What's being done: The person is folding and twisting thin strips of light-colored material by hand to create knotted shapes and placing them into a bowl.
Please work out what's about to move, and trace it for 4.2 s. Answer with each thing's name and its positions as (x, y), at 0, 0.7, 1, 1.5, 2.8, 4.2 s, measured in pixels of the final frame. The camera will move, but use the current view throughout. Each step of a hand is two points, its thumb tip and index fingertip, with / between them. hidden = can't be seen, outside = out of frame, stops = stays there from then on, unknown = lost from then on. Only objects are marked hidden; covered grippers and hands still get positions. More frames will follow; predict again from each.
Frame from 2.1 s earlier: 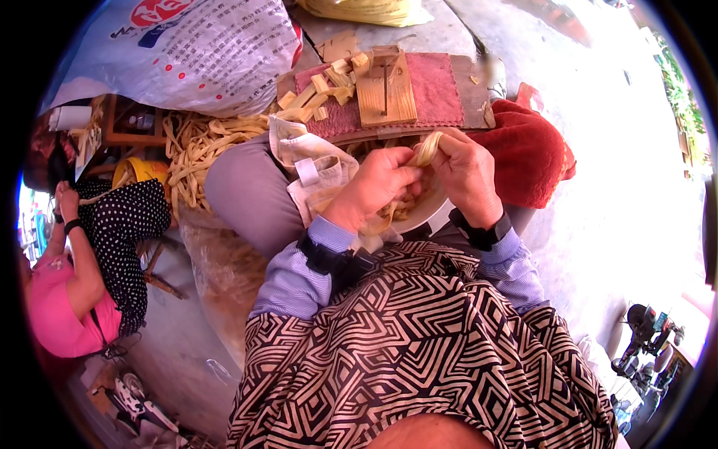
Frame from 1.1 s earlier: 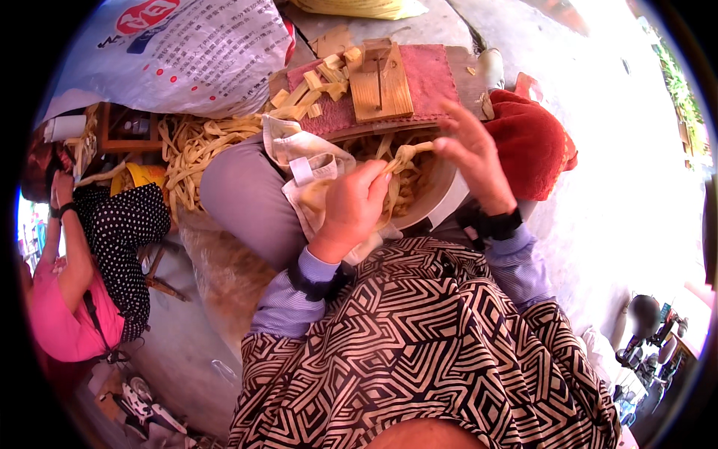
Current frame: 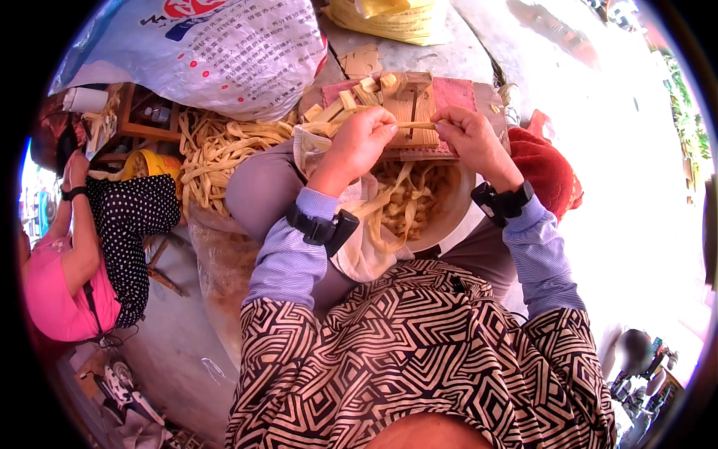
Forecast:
long pale yellow strip: (411, 125) (439, 148) (407, 159) (437, 210) (445, 170) (378, 194)
left hand: (394, 129)/(389, 128) (451, 165)/(446, 160) (415, 172)/(416, 169) (434, 164)/(434, 178) (443, 177)/(441, 184) (382, 124)/(380, 125)
right hand: (439, 127)/(436, 125) (444, 174)/(449, 174) (442, 192)/(444, 176) (433, 205)/(429, 215) (450, 175)/(449, 170) (437, 137)/(434, 127)

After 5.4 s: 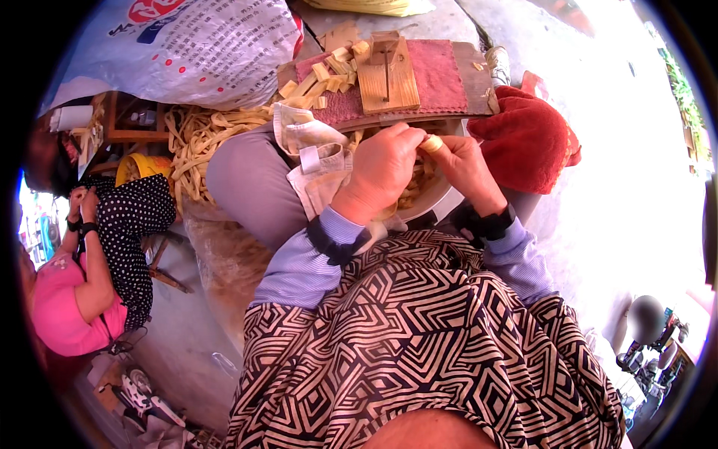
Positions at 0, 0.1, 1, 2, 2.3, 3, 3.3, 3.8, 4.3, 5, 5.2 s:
long pale yellow strip: (431, 144) (433, 143) (416, 147) (369, 85) (401, 97) (371, 93) (404, 121) (430, 148) (462, 161) (427, 145) (427, 143)
left hand: (416, 148)/(425, 137) (418, 148)/(428, 133) (403, 156)/(402, 153) (363, 107)/(363, 122) (385, 101)/(380, 114) (366, 90)/(357, 100) (405, 121)/(402, 138) (403, 141)/(403, 158) (432, 115)/(440, 126) (412, 149)/(426, 129) (430, 147)/(432, 134)
right hand: (426, 138)/(422, 142) (427, 136)/(411, 144) (436, 140)/(425, 121) (457, 90)/(452, 92) (421, 82)/(413, 83) (417, 92)/(412, 88) (410, 114)/(414, 116) (465, 144)/(445, 155) (449, 167)/(431, 177) (423, 138)/(410, 152) (420, 144)/(413, 139)

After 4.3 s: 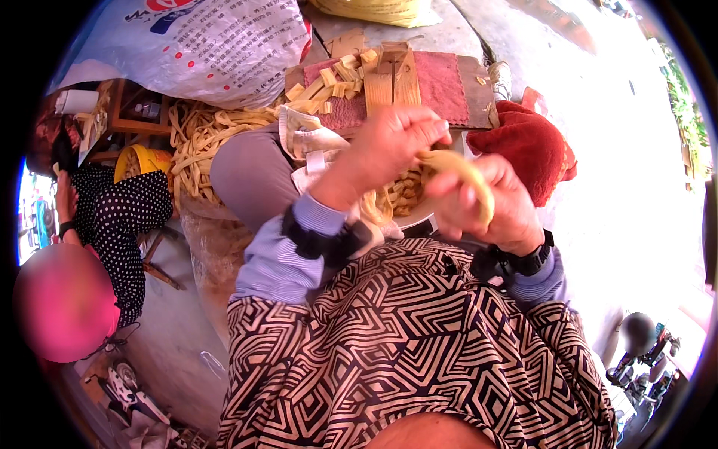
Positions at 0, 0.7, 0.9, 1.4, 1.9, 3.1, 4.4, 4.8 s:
long pale yellow strip: (462, 172) (428, 155) (428, 153) (420, 165) (414, 140) (378, 194) (426, 153) (427, 185)
left hand: (436, 127)/(443, 138) (414, 159)/(428, 140) (432, 158)/(434, 145) (403, 174)/(403, 172) (393, 140)/(390, 156) (415, 142)/(419, 146) (430, 162)/(425, 149) (413, 189)/(415, 203)
right hand: (450, 177)/(433, 186) (425, 148)/(411, 162) (422, 155)/(415, 149) (446, 157)/(445, 138) (452, 137)/(463, 145) (417, 125)/(418, 124) (421, 156)/(413, 152) (443, 156)/(444, 150)

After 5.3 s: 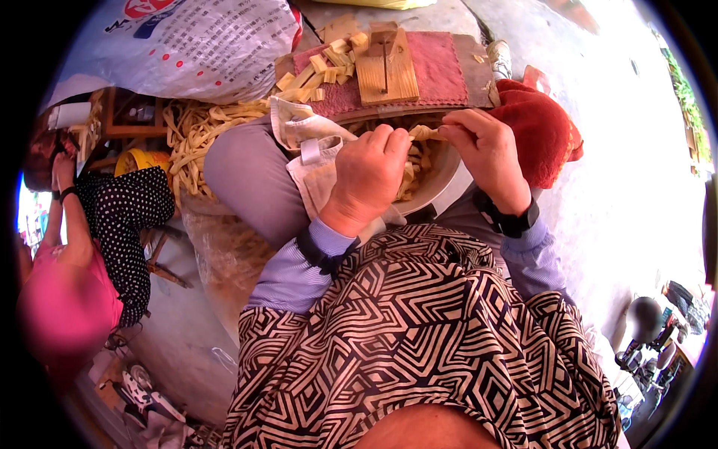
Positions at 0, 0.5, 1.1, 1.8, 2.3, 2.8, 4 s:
long pale yellow strip: (421, 134) (432, 130) (427, 132) (368, 77) (422, 113) (438, 97) (425, 131)
left hand: (406, 145)/(404, 140) (428, 153)/(424, 151) (409, 128)/(412, 134) (361, 69)/(359, 72) (412, 105)/(418, 114) (447, 115)/(454, 112) (415, 151)/(416, 142)
right hand: (442, 135)/(444, 118) (446, 134)/(434, 119) (449, 128)/(439, 122) (412, 83)/(412, 79) (428, 88)/(439, 93) (441, 98)/(442, 103) (436, 135)/(433, 130)

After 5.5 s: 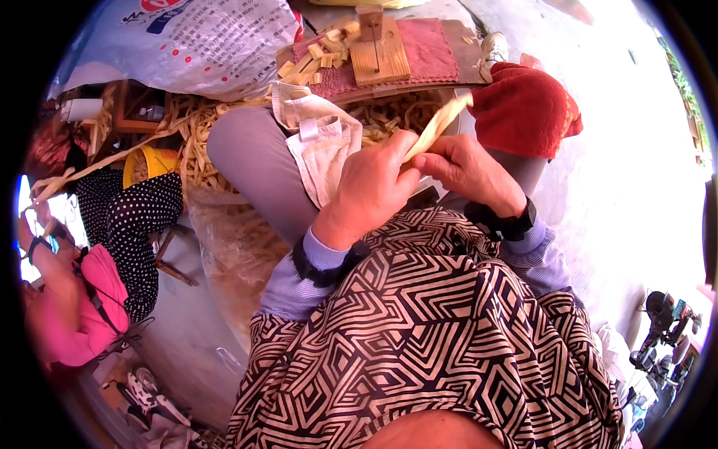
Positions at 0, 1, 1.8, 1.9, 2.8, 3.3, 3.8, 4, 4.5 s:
long pale yellow strip: (435, 126) (404, 123) (435, 91) (434, 91) (425, 118) (405, 152) (406, 121) (409, 122) (382, 63)
left hand: (416, 169)/(415, 150) (375, 129)/(392, 125) (428, 102)/(441, 97) (429, 106)/(442, 97) (419, 130)/(414, 109) (394, 159)/(406, 173) (384, 138)/(383, 133) (392, 128)/(391, 125) (359, 68)/(362, 67)
right hand: (415, 162)/(420, 163) (425, 115)/(426, 125) (429, 87)/(419, 85) (428, 87)/(420, 80) (421, 120)/(410, 117) (422, 135)/(423, 126) (426, 133)/(422, 93) (427, 128)/(421, 128) (407, 65)/(403, 58)

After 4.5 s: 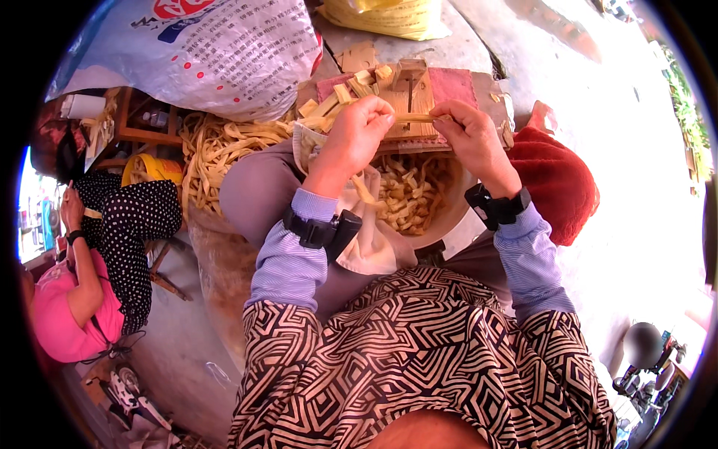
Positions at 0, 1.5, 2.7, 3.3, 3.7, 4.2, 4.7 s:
long pale yellow strip: (413, 117) (445, 169) (430, 189) (417, 122) (404, 111) (426, 140) (432, 179)
left hand: (389, 118)/(391, 117) (441, 192)/(448, 190) (412, 204)/(410, 198) (396, 125)/(397, 127) (395, 107)/(392, 107) (428, 141)/(429, 140) (429, 193)/(424, 194)
right hand: (438, 124)/(436, 115) (446, 170)/(449, 162) (452, 195)/(454, 154) (443, 127)/(440, 122) (430, 116)/(429, 111) (443, 165)/(440, 164) (449, 185)/(445, 148)

